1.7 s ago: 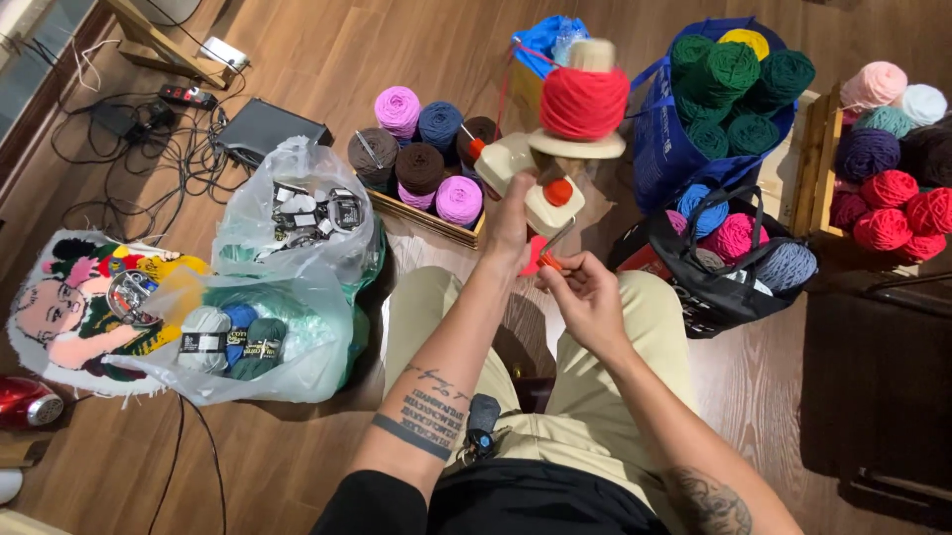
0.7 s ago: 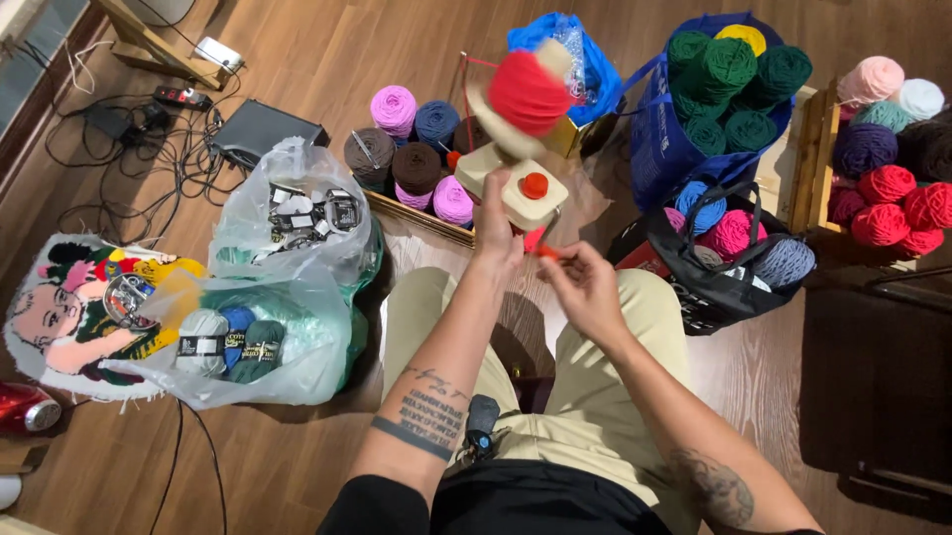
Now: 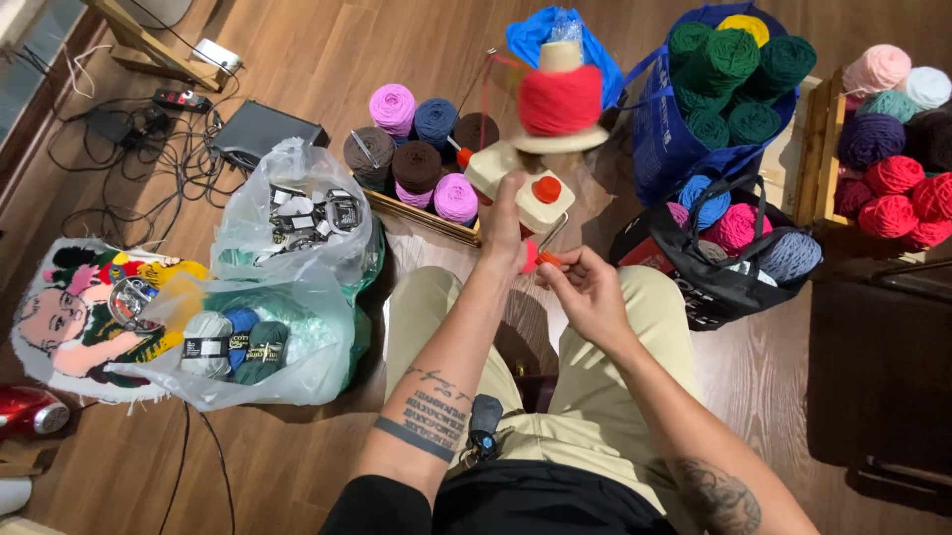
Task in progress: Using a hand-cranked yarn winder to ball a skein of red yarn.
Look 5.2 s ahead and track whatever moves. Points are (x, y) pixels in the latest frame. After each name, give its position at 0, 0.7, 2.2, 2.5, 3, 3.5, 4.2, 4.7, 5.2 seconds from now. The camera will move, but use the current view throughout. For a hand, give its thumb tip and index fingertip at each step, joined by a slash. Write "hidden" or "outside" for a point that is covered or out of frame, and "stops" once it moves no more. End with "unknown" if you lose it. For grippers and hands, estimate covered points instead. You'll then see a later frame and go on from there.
cream hand-cranked yarn winder with red yarn: (531, 172) (507, 178) (509, 180) (510, 184) (517, 179) (529, 177) (516, 177) (524, 189) (525, 188)
left hand: (517, 173)/(499, 169) (502, 177)/(488, 177) (502, 187)/(496, 184) (507, 188)/(493, 187) (511, 190)/(496, 184) (532, 186)/(502, 176) (513, 188)/(489, 182) (521, 191)/(502, 187) (525, 201)/(500, 193)
right hand: (539, 266)/(547, 257) (533, 259)/(543, 247) (581, 208)/(584, 205) (587, 199)/(594, 194) (602, 192)/(606, 188) (594, 212)/(597, 211) (598, 192)/(603, 189) (605, 205)/(606, 202) (579, 234)/(581, 233)

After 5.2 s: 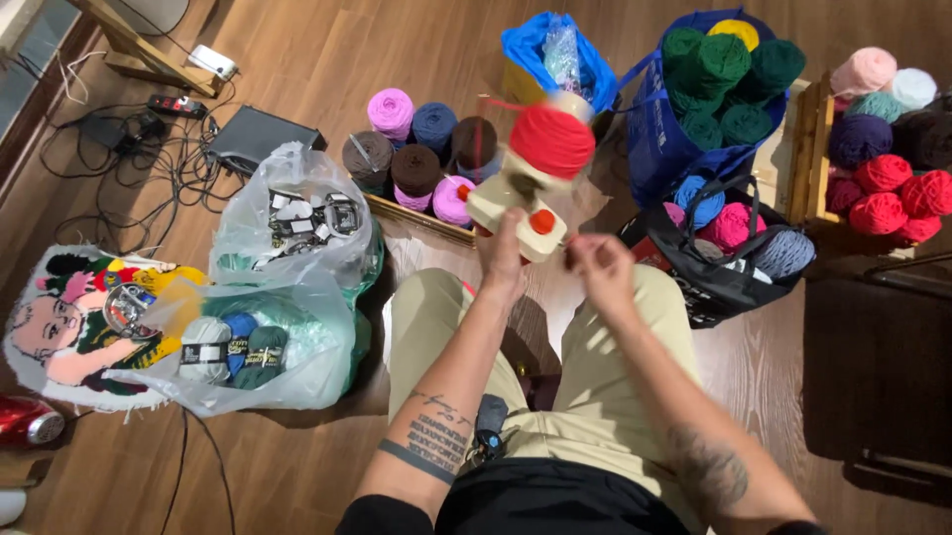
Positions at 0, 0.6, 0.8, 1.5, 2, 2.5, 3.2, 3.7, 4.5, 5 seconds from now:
cream hand-cranked yarn winder with red yarn: (524, 198) (524, 192) (515, 192) (514, 186) (517, 196) (500, 185) (509, 190) (517, 191) (512, 177) (511, 172)
left hand: (525, 210)/(500, 202) (532, 203)/(502, 189) (524, 200)/(492, 187) (518, 192)/(490, 187) (514, 205)/(491, 200) (499, 188)/(491, 190) (505, 191)/(487, 189) (511, 198)/(498, 196) (502, 184)/(489, 176) (512, 178)/(490, 173)
right hand: (577, 242)/(580, 240) (582, 226)/(584, 230) (596, 211)/(599, 207) (596, 211)/(596, 208) (603, 200)/(602, 200) (533, 269)/(534, 265) (545, 266)/(548, 255) (586, 219)/(584, 220) (598, 199)/(598, 195) (543, 260)/(545, 244)

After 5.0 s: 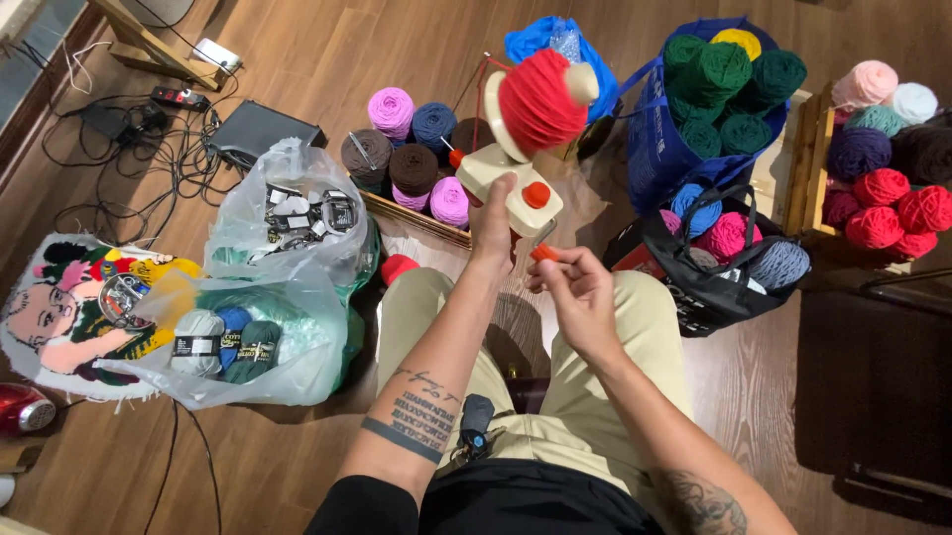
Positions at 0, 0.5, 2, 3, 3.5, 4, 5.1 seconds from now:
cream hand-cranked yarn winder with red yarn: (513, 174) (516, 193) (515, 187) (517, 195) (522, 198) (504, 186) (515, 196)
left hand: (514, 181)/(492, 175) (515, 201)/(491, 191) (509, 201)/(501, 191) (510, 202)/(498, 194) (520, 208)/(499, 194) (502, 193)/(483, 185) (513, 203)/(495, 194)
right hand: (543, 263)/(545, 247) (599, 213)/(599, 206) (538, 279)/(543, 270) (554, 264)/(559, 255) (612, 220)/(615, 209) (538, 267)/(540, 257) (581, 231)/(581, 224)

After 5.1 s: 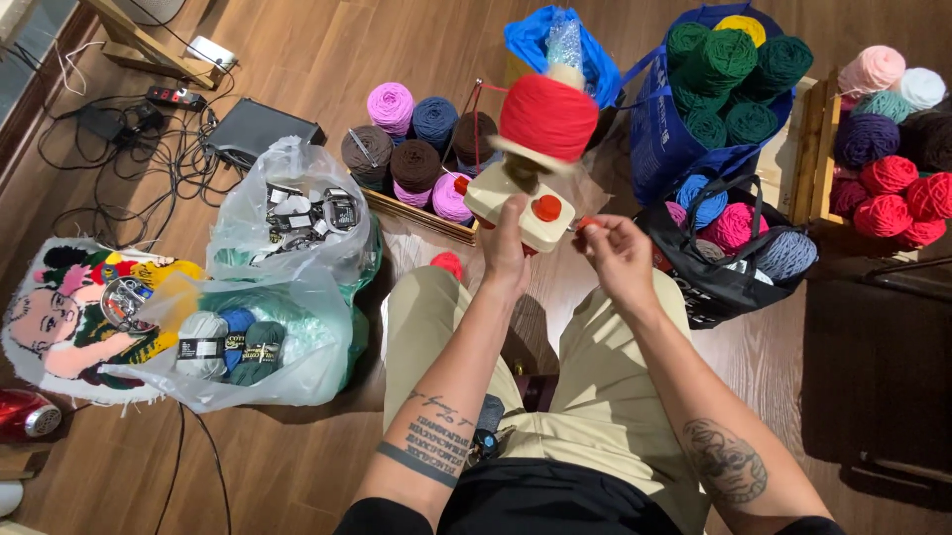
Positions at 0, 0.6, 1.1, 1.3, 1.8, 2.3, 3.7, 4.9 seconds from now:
cream hand-cranked yarn winder with red yarn: (524, 189) (521, 170) (533, 172) (535, 181) (538, 173) (541, 186) (525, 177) (530, 187)
left hand: (522, 196)/(502, 188) (515, 179)/(500, 171) (532, 183)/(505, 179) (532, 190)/(511, 184) (545, 184)/(509, 178) (544, 192)/(513, 183) (526, 179)/(505, 173) (534, 196)/(509, 185)
right hand: (590, 225)/(591, 218) (548, 265)/(553, 251) (575, 252)/(575, 238) (572, 258)/(574, 248) (572, 264)/(576, 246) (615, 211)/(614, 203) (560, 253)/(564, 243) (609, 211)/(615, 197)

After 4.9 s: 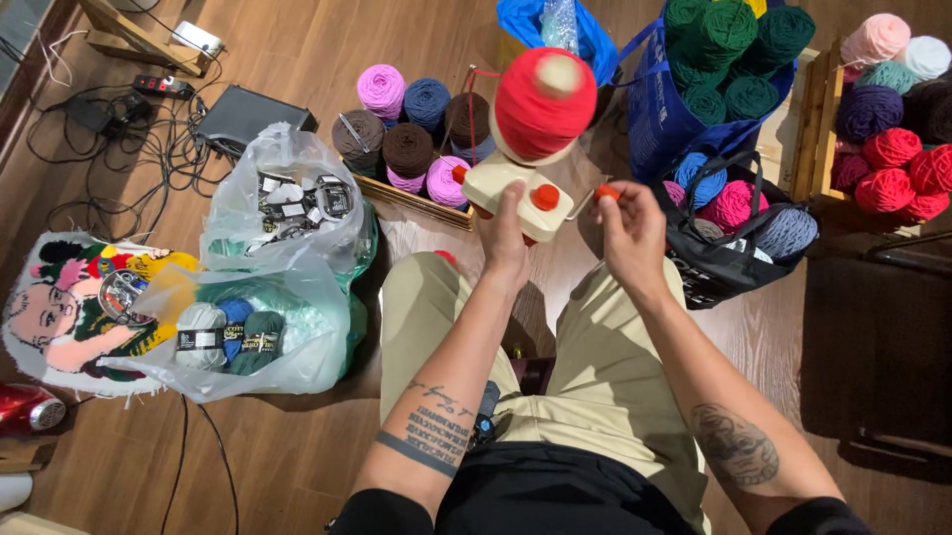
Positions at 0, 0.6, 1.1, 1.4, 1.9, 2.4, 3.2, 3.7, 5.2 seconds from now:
left hand: (525, 186)/(499, 176) (511, 177)/(492, 173) (521, 193)/(499, 184) (512, 177)/(495, 173) (512, 184)/(489, 183) (524, 196)/(505, 192) (506, 177)/(495, 173) (512, 184)/(498, 183) (518, 189)/(501, 182)
right hand: (602, 199)/(607, 185) (534, 272)/(539, 257) (609, 208)/(615, 191) (537, 270)/(543, 254) (546, 265)/(553, 250) (580, 226)/(582, 218) (542, 256)/(547, 246) (553, 247)/(562, 230) (592, 223)/(604, 205)

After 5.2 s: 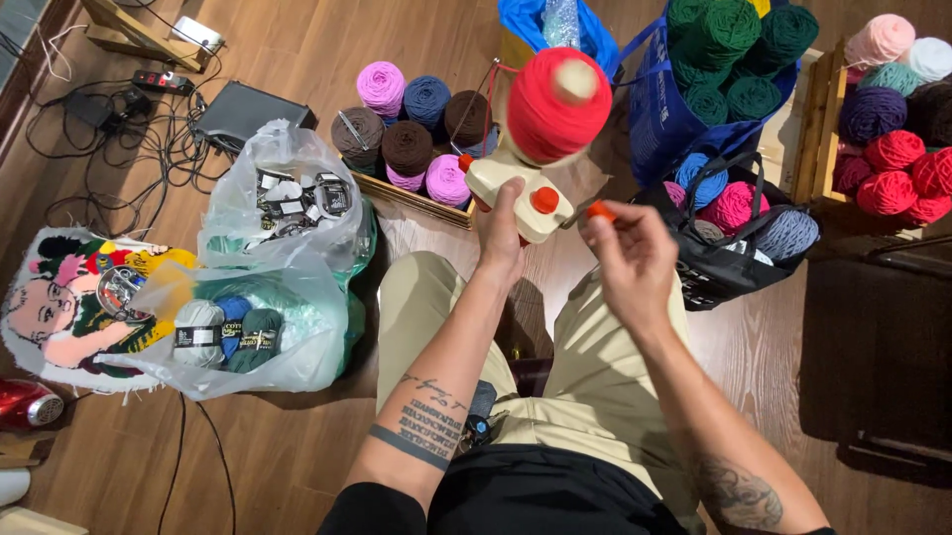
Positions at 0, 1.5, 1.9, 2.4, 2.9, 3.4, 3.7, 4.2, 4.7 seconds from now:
cream hand-cranked yarn winder with red yarn: (524, 177) (512, 173) (518, 171) (511, 174) (501, 165) (518, 185) (513, 172) stops
left hand: (518, 184)/(500, 178) (511, 182)/(499, 176) (516, 181)/(492, 170) (508, 184)/(494, 181) (494, 173)/(486, 170) (517, 195)/(497, 190) (507, 178)/(493, 176) (514, 182)/(497, 178) (515, 181)/(499, 172)
right hand: (592, 220)/(605, 201) (574, 213)/(580, 204) (547, 252)/(556, 239) (592, 200)/(597, 187) (522, 267)/(531, 252) (597, 205)/(605, 191) (531, 271)/(539, 258) (584, 211)/(593, 199) (578, 218)/(585, 212)

